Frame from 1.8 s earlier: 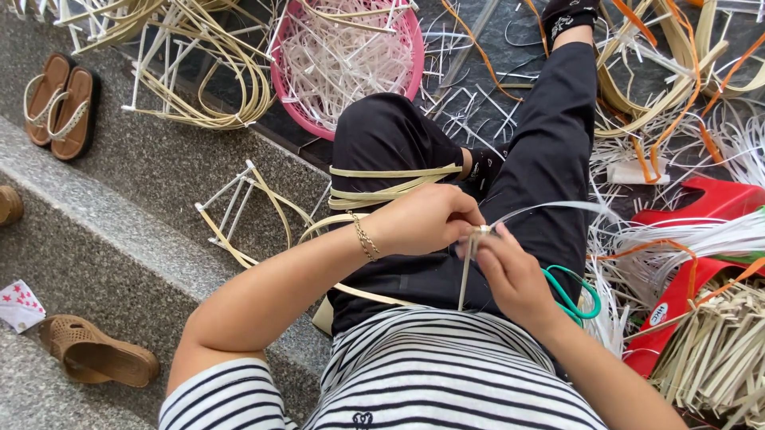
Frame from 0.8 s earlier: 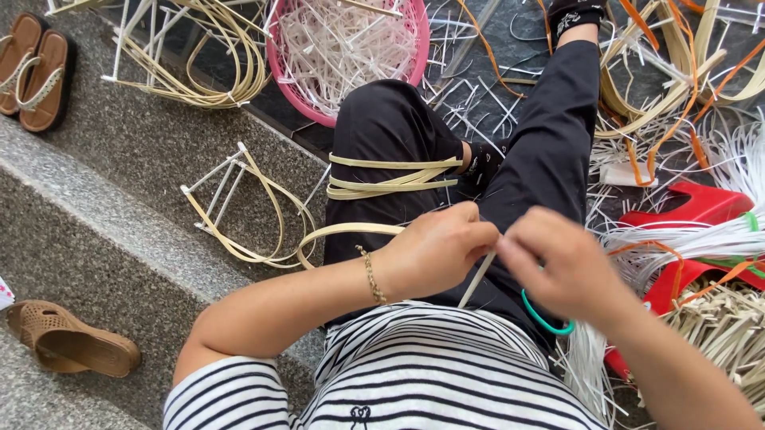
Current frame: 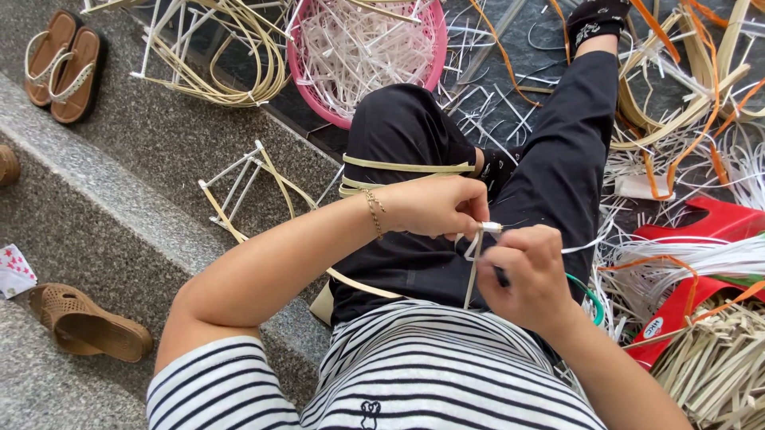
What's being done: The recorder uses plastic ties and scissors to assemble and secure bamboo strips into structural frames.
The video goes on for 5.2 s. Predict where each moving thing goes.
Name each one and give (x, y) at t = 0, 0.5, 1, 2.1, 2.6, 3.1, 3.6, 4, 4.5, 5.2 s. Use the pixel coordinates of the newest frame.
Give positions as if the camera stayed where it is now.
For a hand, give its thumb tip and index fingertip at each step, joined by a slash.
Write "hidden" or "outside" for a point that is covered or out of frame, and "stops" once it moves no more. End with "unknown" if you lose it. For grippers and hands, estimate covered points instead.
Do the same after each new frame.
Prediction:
curved bamboo strip frame with crossbar: (475, 260) (465, 255) (476, 252) (479, 267) (480, 253) (485, 261) (474, 213) (471, 205) (501, 206) (463, 226)
long white plastic tie: (562, 251) (604, 233) (572, 207) (532, 156) (583, 233) (588, 205) (521, 110) (572, 158) (560, 189) (573, 211)
left hand: (477, 236)/(478, 229) (468, 231)/(462, 224) (482, 230)/(466, 218) (469, 224)/(470, 214) (470, 228)/(476, 220) (478, 248)/(483, 228) (458, 189)/(461, 189) (459, 195)/(466, 194) (470, 195)/(461, 182) (437, 209)/(422, 201)
right hand: (485, 253)/(490, 245) (592, 241)/(586, 242) (513, 236)/(504, 254) (478, 237)/(481, 231) (492, 268)/(484, 269) (637, 180)/(612, 189) (505, 174)/(478, 163) (530, 194)/(512, 197) (477, 240)/(473, 229) (549, 228)/(535, 204)

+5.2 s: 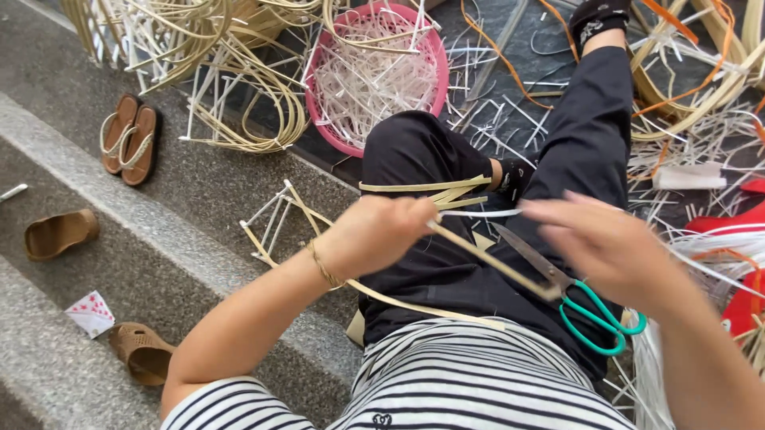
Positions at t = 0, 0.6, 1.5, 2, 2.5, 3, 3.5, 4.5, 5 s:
curved bamboo strip frame with crossbar: (460, 242) (464, 224) (471, 246) (476, 260) (476, 282) (481, 262) (470, 237) (490, 239) (490, 247)
long white plastic tie: (586, 219) (539, 256) (539, 290) (504, 218) (519, 258) (507, 221) (517, 243) (532, 294) (552, 296)
left hand: (434, 228)/(419, 222) (445, 225)/(433, 222) (442, 245)/(438, 233) (449, 261)/(442, 252) (449, 285)/(429, 265) (449, 256)/(442, 243) (453, 244)/(445, 235) (461, 241)/(452, 233) (462, 252)/(457, 245)
right hand: (562, 238)/(545, 214) (473, 251)/(475, 255) (452, 296)/(440, 304) (487, 216)/(496, 232) (491, 225)/(486, 245) (510, 220)/(505, 229) (503, 248)/(496, 250) (499, 286)/(484, 291) (482, 319)/(465, 318)

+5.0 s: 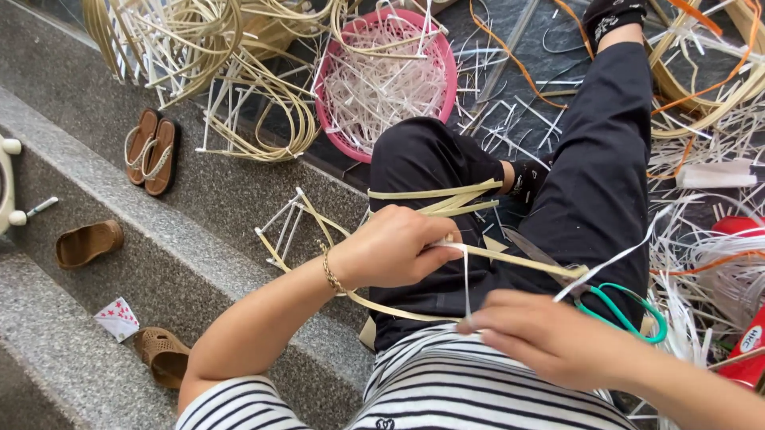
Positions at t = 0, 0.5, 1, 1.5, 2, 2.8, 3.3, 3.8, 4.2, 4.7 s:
curved bamboo strip frame with crossbar: (488, 253) (477, 281) (476, 278) (477, 238) (421, 213) (468, 273) (479, 281) (477, 277) (477, 280) (478, 273)
long white plastic tie: (556, 300) (547, 197) (534, 234) (553, 269) (540, 264) (518, 255) (555, 235) (495, 229) (493, 244) (495, 227)
left hand: (458, 259)/(454, 252) (448, 275)/(457, 268) (447, 266)/(446, 261) (438, 242)/(434, 240) (395, 211)/(387, 208) (451, 272)/(444, 266) (459, 283)/(452, 274) (458, 278)/(451, 267) (460, 284)/(449, 275) (461, 277)/(454, 267)
right hand: (484, 326)/(468, 324) (495, 245)/(481, 238) (480, 243)/(473, 258) (492, 300)/(466, 283) unknown

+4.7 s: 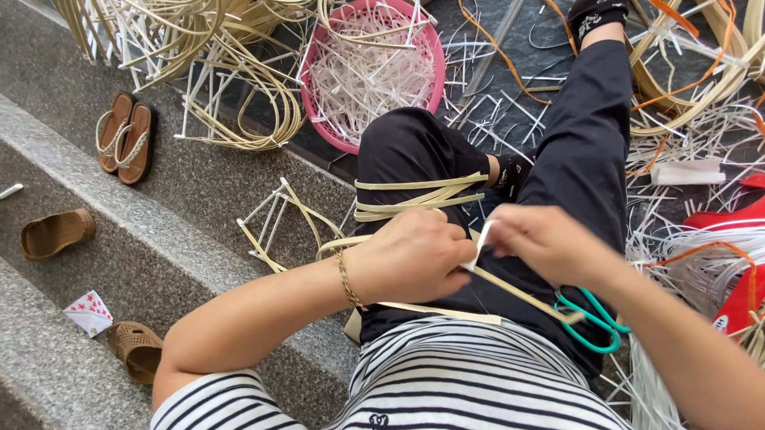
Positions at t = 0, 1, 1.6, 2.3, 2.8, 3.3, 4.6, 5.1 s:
curved bamboo strip frame with crossbar: (477, 270) (473, 250) (479, 274) (471, 243) (473, 256) (470, 270) (467, 266) (457, 266)
long white plastic tie: (490, 225) (486, 275) (476, 294) (476, 284) (468, 292) (477, 283) (485, 239) (487, 258)
left hand: (460, 274)/(452, 264) (453, 252)/(441, 253) (471, 274)/(460, 268) (463, 250)/(451, 247) (465, 254)/(451, 254) (465, 271)/(455, 268) (468, 277)/(458, 270) (476, 295)/(462, 283)
right hand: (492, 240)/(489, 251) (508, 290)/(493, 281) (480, 280)/(473, 288) (499, 295)/(486, 288) (482, 299)/(469, 296) (475, 282)/(465, 288) (486, 262)/(483, 265) (486, 272)/(479, 281)

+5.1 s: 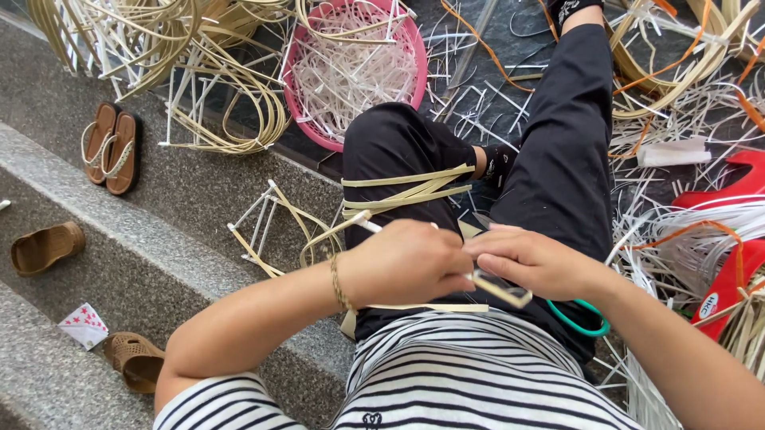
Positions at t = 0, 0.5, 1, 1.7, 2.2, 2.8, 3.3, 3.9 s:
curved bamboo strip frame with crossbar: (448, 263) (439, 245) (445, 264) (433, 232) (434, 255) (421, 245) stops
long white plastic tie: (478, 253) (478, 294) (467, 297) (482, 288) (532, 292) (497, 246) (482, 288) (504, 268)
left hand: (468, 291)/(454, 280) (460, 265)/(448, 260) (464, 278)/(456, 273) (466, 253)/(454, 253) (468, 272)/(460, 269) (470, 272)/(451, 269) (471, 267)/(455, 263) (470, 277)/(460, 274)
right hand: (477, 267)/(472, 276) (491, 303)/(489, 313) (474, 298)/(466, 307) (492, 301)/(484, 302) (479, 292)/(468, 296) (501, 258)/(500, 267) (495, 290)/(488, 292) (487, 276)/(482, 279)

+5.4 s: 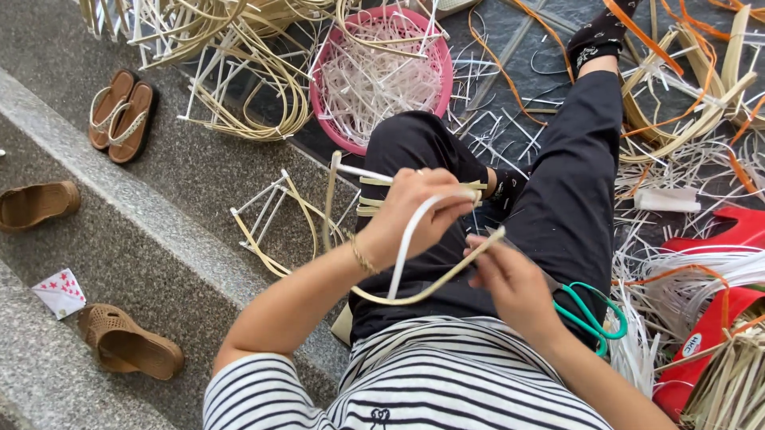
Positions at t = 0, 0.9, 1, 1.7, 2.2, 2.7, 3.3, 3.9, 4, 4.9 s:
curved bamboo strip frame with crossbar: (400, 185) (406, 201) (402, 206) (400, 275) (405, 233) (407, 236) (390, 224) (409, 224) (410, 225) (416, 230)
long white plastic tie: (408, 233) (506, 310) (514, 313) (458, 181) (524, 172) (510, 157) (473, 306) (500, 201) (517, 196) (488, 216)
left hand: (467, 210)/(471, 202) (469, 233)/(490, 213) (475, 237)/(489, 213) (439, 243)/(440, 248) (484, 249)/(473, 249) (463, 255)/(481, 248) (465, 249)/(474, 238) (484, 252)/(485, 250) (483, 257)/(488, 252) (496, 258)/(489, 251)
right hand: (474, 269)/(467, 245) (464, 249)/(462, 237) (464, 249)/(463, 231) (447, 265)/(435, 261) (486, 214)/(480, 221) (482, 212)/(481, 218) (466, 294)/(454, 269) (497, 218)/(488, 230) (501, 216)/(493, 232) (494, 237)/(485, 263)

